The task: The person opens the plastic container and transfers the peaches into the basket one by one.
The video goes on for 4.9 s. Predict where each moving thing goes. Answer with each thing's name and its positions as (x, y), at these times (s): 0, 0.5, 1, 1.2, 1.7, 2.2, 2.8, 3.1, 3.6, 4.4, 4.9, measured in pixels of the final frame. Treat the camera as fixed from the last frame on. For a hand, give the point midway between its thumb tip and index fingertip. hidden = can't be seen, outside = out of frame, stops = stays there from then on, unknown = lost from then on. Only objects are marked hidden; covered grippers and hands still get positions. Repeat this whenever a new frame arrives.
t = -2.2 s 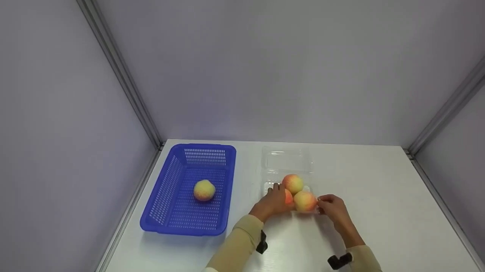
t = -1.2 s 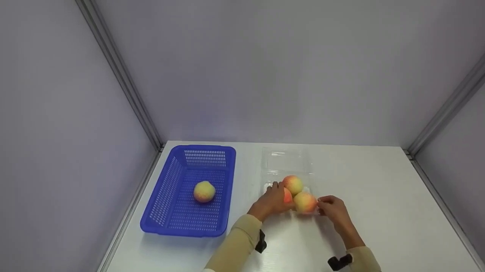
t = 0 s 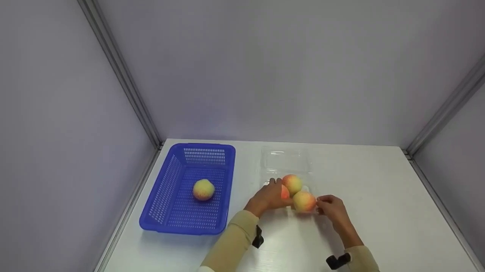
red-yellow peach: (280, 193) (279, 192) (279, 191) (279, 190) (278, 190) (277, 188) (276, 186) (276, 184) (273, 181) (270, 175) (269, 171)
left hand: (289, 192) (287, 189) (285, 187) (285, 187) (284, 187) (282, 186) (282, 183) (281, 181) (281, 177) (277, 173) (275, 168)

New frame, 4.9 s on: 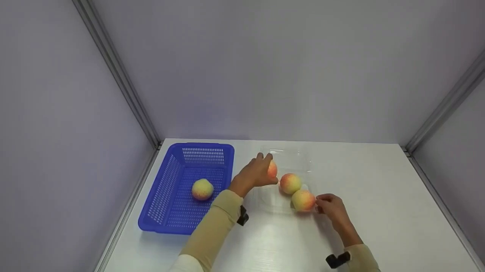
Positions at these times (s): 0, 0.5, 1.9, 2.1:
red-yellow peach: (268, 170) (266, 167) (254, 163) (253, 163)
left hand: (274, 167) (272, 164) (261, 161) (260, 160)

